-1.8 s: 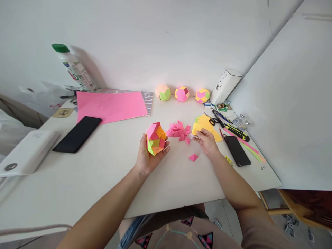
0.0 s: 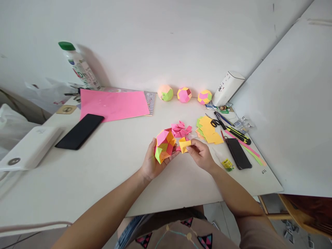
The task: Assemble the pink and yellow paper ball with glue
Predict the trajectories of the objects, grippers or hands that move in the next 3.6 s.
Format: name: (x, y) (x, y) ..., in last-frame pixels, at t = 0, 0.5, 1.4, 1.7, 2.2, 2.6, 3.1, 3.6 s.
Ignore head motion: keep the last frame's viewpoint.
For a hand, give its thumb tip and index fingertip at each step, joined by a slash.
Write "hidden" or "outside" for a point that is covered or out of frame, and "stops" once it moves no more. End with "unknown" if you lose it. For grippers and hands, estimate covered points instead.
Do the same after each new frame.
yellow paper square: (184, 145) (184, 144) (184, 144) (183, 145) (188, 142) (187, 152) stops
right hand: (187, 147)/(186, 148) (191, 147)/(188, 150) (190, 149)/(184, 151) (190, 151)/(184, 152) (194, 143)/(195, 144) (190, 148)/(189, 151) (185, 156)/(182, 153) (183, 157)/(183, 158)

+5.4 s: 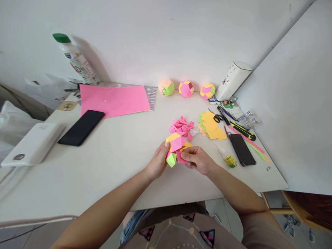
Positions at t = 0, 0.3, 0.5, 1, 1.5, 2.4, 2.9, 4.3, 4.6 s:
partly assembled pink, yellow and green paper ball: (175, 148) (175, 148) (176, 148) (175, 149) (176, 149) (177, 150) (180, 152) stops
small folded pink paper piece: (182, 158) (182, 158) (182, 158) (182, 158) (182, 158) (183, 159) (187, 156) stops
right hand: (181, 154)/(184, 159) (181, 154)/(185, 159) (181, 154)/(184, 159) (181, 154)/(185, 160) (181, 155)/(186, 160) (182, 154)/(183, 159) (184, 154)/(188, 158) (187, 152)/(186, 155) (188, 154)/(187, 156)

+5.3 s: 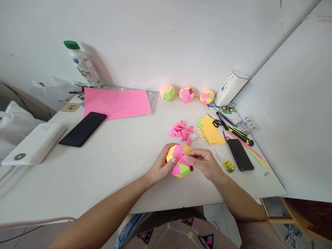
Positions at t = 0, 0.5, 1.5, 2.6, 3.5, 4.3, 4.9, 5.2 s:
partly assembled pink, yellow and green paper ball: (179, 160) (178, 166) (179, 166) (182, 169) stops
small folded pink paper piece: (185, 160) (181, 163) (181, 163) (181, 162) (180, 163) (179, 163) stops
left hand: (176, 157)/(179, 146) (176, 155)/(182, 150) (178, 155)/(180, 151) (180, 169)/(177, 168) (180, 169)/(181, 168) (182, 172)/(184, 171) (181, 163)/(184, 168) (180, 171)/(180, 170)
right hand: (184, 159)/(184, 161) (182, 164)/(185, 166) (182, 160)/(185, 163) (184, 159)/(181, 156) (186, 165)/(189, 166) (181, 165)/(186, 167) (182, 162)/(185, 165) (181, 161)/(185, 165)

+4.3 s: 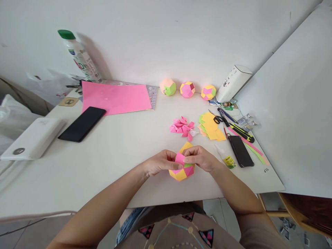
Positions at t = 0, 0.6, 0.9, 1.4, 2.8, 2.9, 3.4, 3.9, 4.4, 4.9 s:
partly assembled pink, yellow and green paper ball: (182, 166) (181, 166) (180, 165) (181, 150) (177, 145) (176, 146) (172, 147) (167, 143) (168, 145) (162, 140)
small folded pink paper piece: (180, 159) (180, 158) (179, 157) (185, 144) hidden hidden hidden hidden hidden hidden
left hand: (184, 168)/(185, 166) (182, 159)/(185, 164) (181, 166)/(182, 165) (166, 133)/(179, 142) (167, 133)/(184, 136) (167, 133)/(184, 136) (164, 134)/(178, 134) (159, 131)/(173, 133) (161, 132)/(172, 136) (153, 130)/(166, 130)
right hand: (183, 161)/(187, 163) (183, 158)/(187, 161) (182, 157)/(186, 161) (191, 144)/(190, 148) (179, 157)/(178, 160) (177, 159)/(175, 161) (194, 153)/(187, 152) (194, 145)/(195, 145) (192, 150)/(194, 150) (189, 142)/(194, 144)

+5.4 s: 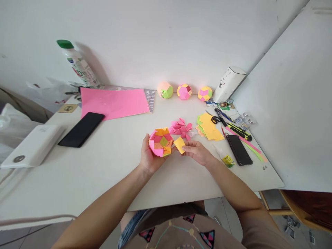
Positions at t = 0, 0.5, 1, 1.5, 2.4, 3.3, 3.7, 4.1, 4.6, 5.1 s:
partly assembled pink, yellow and green paper ball: (161, 142) (164, 144) (171, 148) (171, 150) (174, 152) stops
yellow paper square: (180, 145) (183, 141) (182, 144) (179, 148) (174, 149) (174, 150) (173, 152) (175, 151) (177, 147) (173, 152)
left hand: (150, 132)/(165, 131) (155, 133)/(169, 132) (165, 136)/(178, 137) (165, 137)/(174, 143) (168, 139)/(181, 145) stops
right hand: (182, 147)/(181, 147) (185, 145)/(184, 145) (184, 149)/(184, 146) (181, 153)/(181, 152) (180, 153)/(180, 156) (181, 155)/(178, 158) (178, 156)/(178, 159) (178, 156)/(179, 157) (180, 152)/(180, 154) (177, 157)/(177, 159)

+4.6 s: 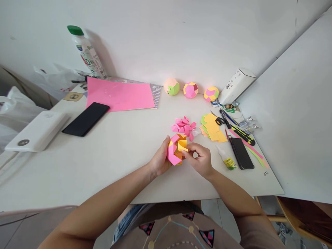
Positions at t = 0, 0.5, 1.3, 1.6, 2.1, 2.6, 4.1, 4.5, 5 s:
partly assembled pink, yellow and green paper ball: (176, 149) (177, 150) (176, 148) (168, 142) (160, 134) (173, 144) (172, 142) (170, 141) (173, 144)
yellow paper square: (183, 145) (179, 150) (206, 133) (197, 147) (197, 151) stops
small folded pink paper piece: hidden hidden hidden (192, 137) (192, 137) (189, 137) (186, 141) stops
left hand: (170, 136)/(185, 142) (170, 136)/(184, 143) (167, 134)/(184, 138) (158, 127)/(176, 130) (149, 122)/(165, 123) (164, 131)/(181, 135) (163, 130)/(177, 131) (162, 129)/(176, 130) (168, 133)/(179, 135)
right hand: (184, 151)/(184, 152) (180, 155)/(181, 157) (210, 133)/(208, 135) (199, 140)/(200, 146) (191, 139)/(190, 136) (190, 140)/(190, 137) (186, 148)/(186, 150) (188, 145)/(185, 144) (190, 147)/(186, 144)

